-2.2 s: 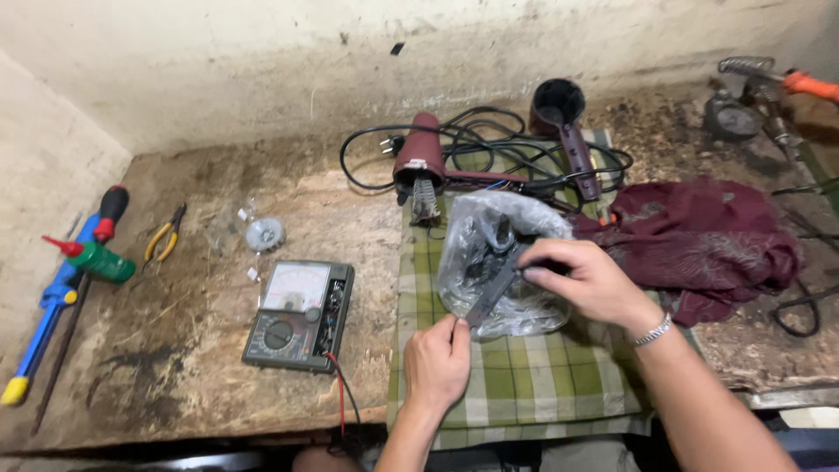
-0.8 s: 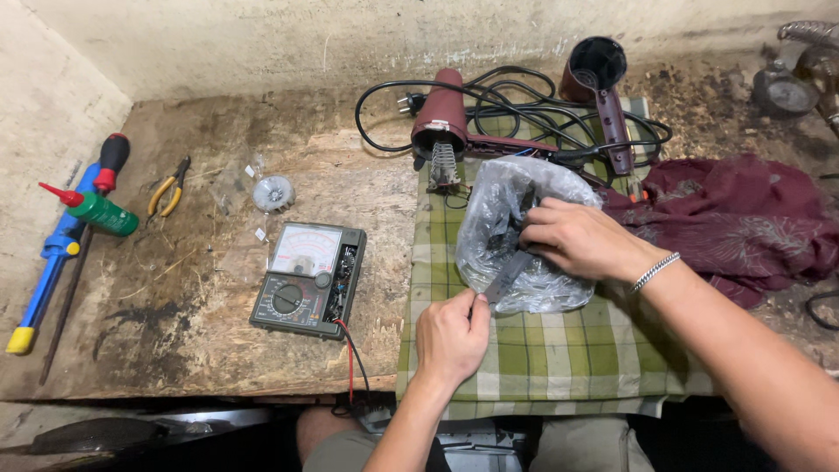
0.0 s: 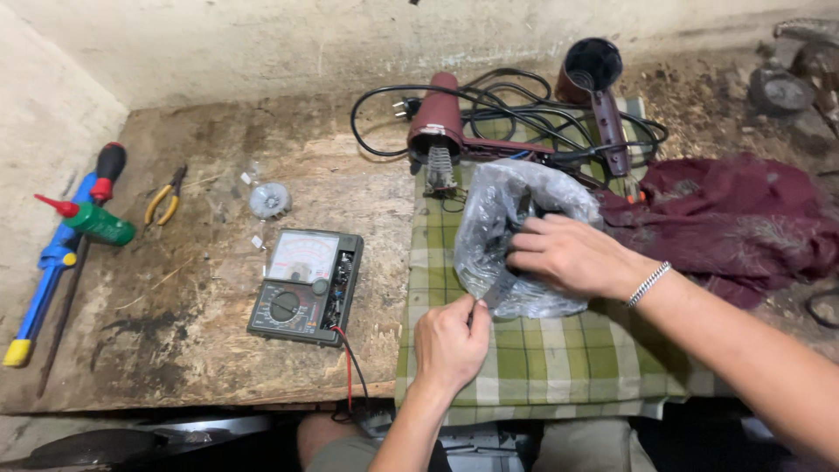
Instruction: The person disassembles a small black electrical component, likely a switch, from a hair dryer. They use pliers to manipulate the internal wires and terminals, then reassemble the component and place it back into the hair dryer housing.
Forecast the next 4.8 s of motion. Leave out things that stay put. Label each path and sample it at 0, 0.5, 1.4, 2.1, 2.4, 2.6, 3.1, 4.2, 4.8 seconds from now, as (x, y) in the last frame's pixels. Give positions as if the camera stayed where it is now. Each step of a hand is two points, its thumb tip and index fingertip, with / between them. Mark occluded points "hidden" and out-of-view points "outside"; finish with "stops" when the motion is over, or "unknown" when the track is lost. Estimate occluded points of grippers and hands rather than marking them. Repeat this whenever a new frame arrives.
clear plastic bag: (519, 236) (519, 236) (519, 236) (519, 236) (519, 236) (519, 236) (524, 246) (546, 255) (557, 219)
flat metal file: (499, 285) (505, 282) (507, 282) (511, 275) (511, 265) (514, 261) (511, 263) hidden hidden
left hand: (483, 306)/(473, 331) (482, 307)/(471, 331) (482, 307)/(470, 332) (480, 304)/(472, 328) (468, 300)/(465, 320) (472, 299)/(468, 317) (466, 300)/(456, 302) (533, 314)/(522, 242) (506, 272)/(502, 251)
right hand: (528, 265)/(526, 268) (536, 258)/(529, 255) (535, 252)/(535, 253) (542, 246)/(540, 240) (557, 237)/(546, 219) (561, 282)/(543, 271) (540, 327)/(529, 314) (575, 221)/(566, 208) (773, 351)/(767, 335)

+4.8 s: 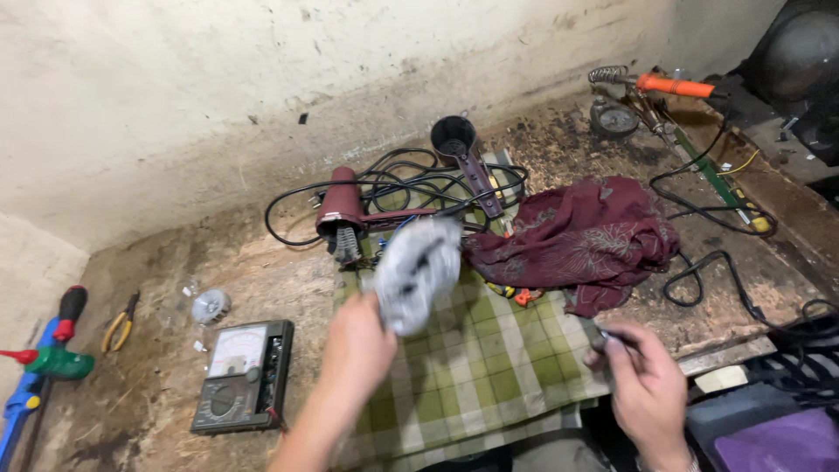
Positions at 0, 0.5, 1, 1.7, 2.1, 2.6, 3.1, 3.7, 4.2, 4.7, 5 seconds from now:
clear plastic bag: (417, 273) (486, 163) (555, 122) stops
small black hair dryer motor with wires: (375, 283) (375, 283) (367, 270) (356, 253) (354, 247) (356, 248) (356, 250) (357, 250) (355, 248) stops
left hand: (381, 328)/(380, 310) (505, 184)/(490, 190) (464, 187)/(445, 168) (399, 277)/(377, 241) (404, 274)/(376, 245) (403, 271)/(374, 245) (401, 271)/(375, 244) (401, 273)/(374, 244) (400, 269)/(375, 244) (402, 265)/(374, 243) (397, 259)/(372, 242)

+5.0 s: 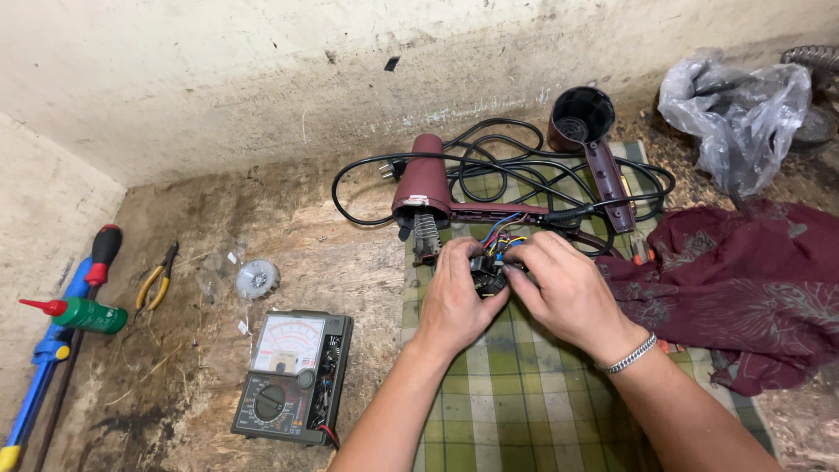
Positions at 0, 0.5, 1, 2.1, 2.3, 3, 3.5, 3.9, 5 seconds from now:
left hand: (504, 277)/(479, 253) (501, 278)/(482, 252) (508, 288)/(489, 253) (522, 303)/(505, 246) (522, 302)/(505, 246) (523, 304)/(506, 248) (523, 303)/(504, 249) (521, 305)/(505, 249) (510, 299)/(496, 248)
right hand: (510, 266)/(507, 256) (507, 269)/(508, 262) (515, 267)/(513, 260) (530, 252)/(522, 248) (530, 256)/(521, 251) (525, 256)/(521, 250) (524, 260)/(524, 251) (522, 262)/(519, 254) (525, 263)/(516, 259)

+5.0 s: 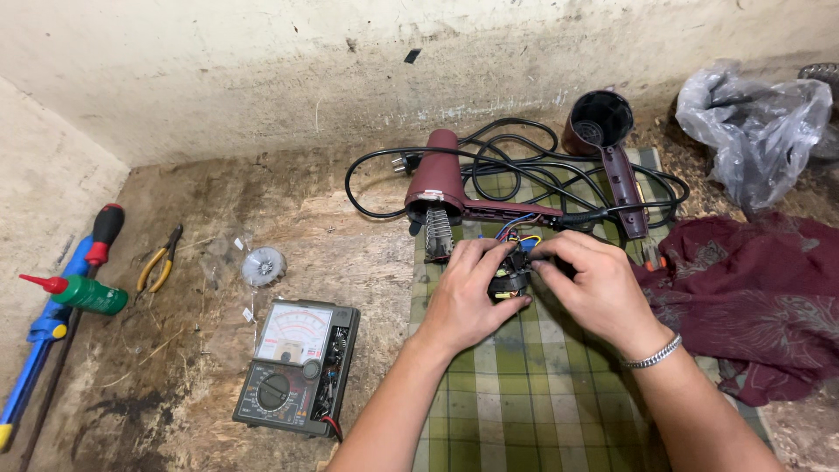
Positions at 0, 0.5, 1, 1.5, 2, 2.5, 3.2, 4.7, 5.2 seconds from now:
small black hair dryer motor with wires: (509, 278) (506, 275) (508, 276) (507, 276) (503, 275) (481, 248) (486, 250) (507, 251) (503, 253)
left hand: (524, 298)/(512, 246) (517, 298)/(503, 251) (511, 297)/(504, 252) (504, 304)/(502, 249) (498, 304)/(496, 241) (502, 268)/(457, 216) (506, 274)/(474, 222) (523, 300)/(493, 223) (514, 296)/(489, 221)
right hand: (541, 263)/(532, 259) (537, 262)/(527, 256) (539, 263)/(528, 255) (535, 265)/(526, 257) (534, 266)/(525, 254) (529, 270)/(519, 217) (519, 285)/(522, 207) (527, 271)/(549, 191) (527, 271)/(544, 196)

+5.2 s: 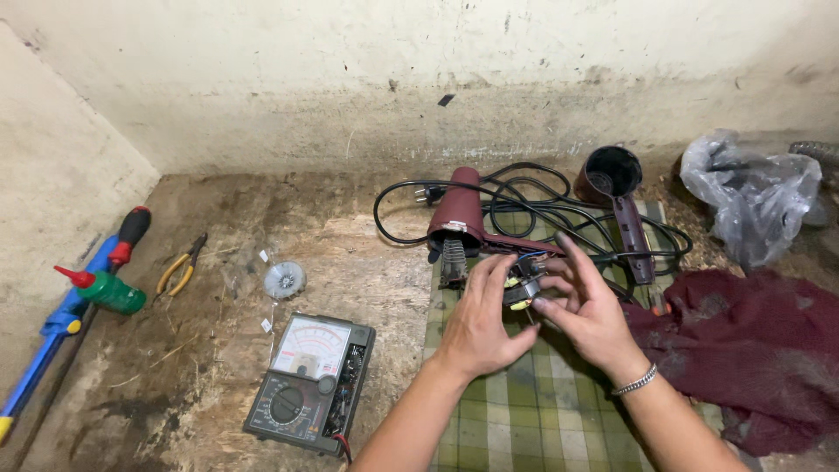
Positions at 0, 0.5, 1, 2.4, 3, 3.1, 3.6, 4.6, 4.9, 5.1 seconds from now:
small black hair dryer motor with wires: (522, 287) (527, 291) (528, 296) (534, 296) stops
left hand: (532, 329)/(513, 255) (524, 326)/(525, 271) (524, 326)/(527, 279) (532, 324)/(530, 277) (537, 324)/(527, 278) (538, 324)/(526, 280) (536, 325)/(527, 275) (541, 328)/(535, 278) stops
right hand: (542, 306)/(562, 237) (558, 281)/(558, 266) (559, 277)/(558, 272) (562, 283)/(561, 279) (562, 285)/(560, 273) (562, 285)/(564, 279) (569, 283)/(568, 277) (560, 288)/(557, 277) (556, 289)/(547, 274) (556, 288)/(543, 268)

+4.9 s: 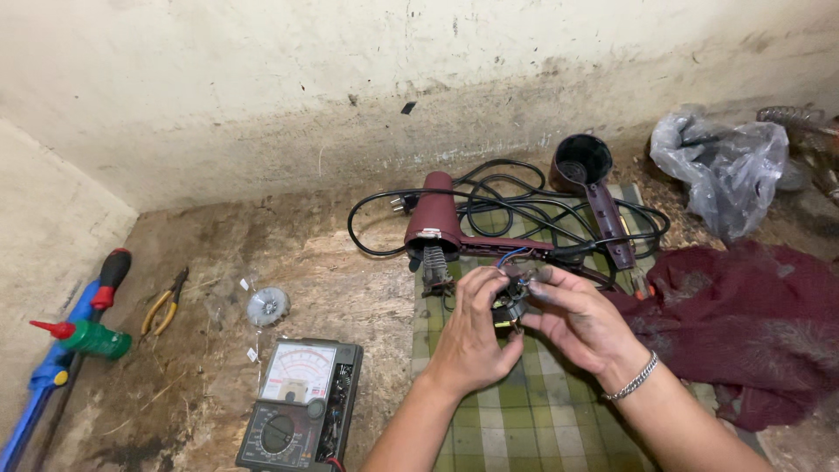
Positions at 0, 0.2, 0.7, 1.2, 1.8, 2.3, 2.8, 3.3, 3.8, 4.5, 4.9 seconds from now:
left hand: (521, 329)/(505, 281) (523, 332)/(506, 280) (525, 333)/(510, 285) (514, 327)/(497, 280) (515, 316)/(502, 279) (506, 306)/(504, 285) (506, 307)/(506, 289) (506, 308)/(504, 290) (506, 308)/(506, 291) (503, 307)/(503, 290) (499, 303)/(497, 287)
right hand: (531, 289)/(522, 274) (530, 289)/(517, 269) (526, 289)/(512, 271) (514, 284)/(510, 281) (521, 293)/(512, 270) (523, 290)/(512, 280) (523, 293)/(513, 283) (519, 292)/(510, 282) (521, 296)/(511, 287) (514, 296)/(508, 293) (511, 297)/(504, 294)

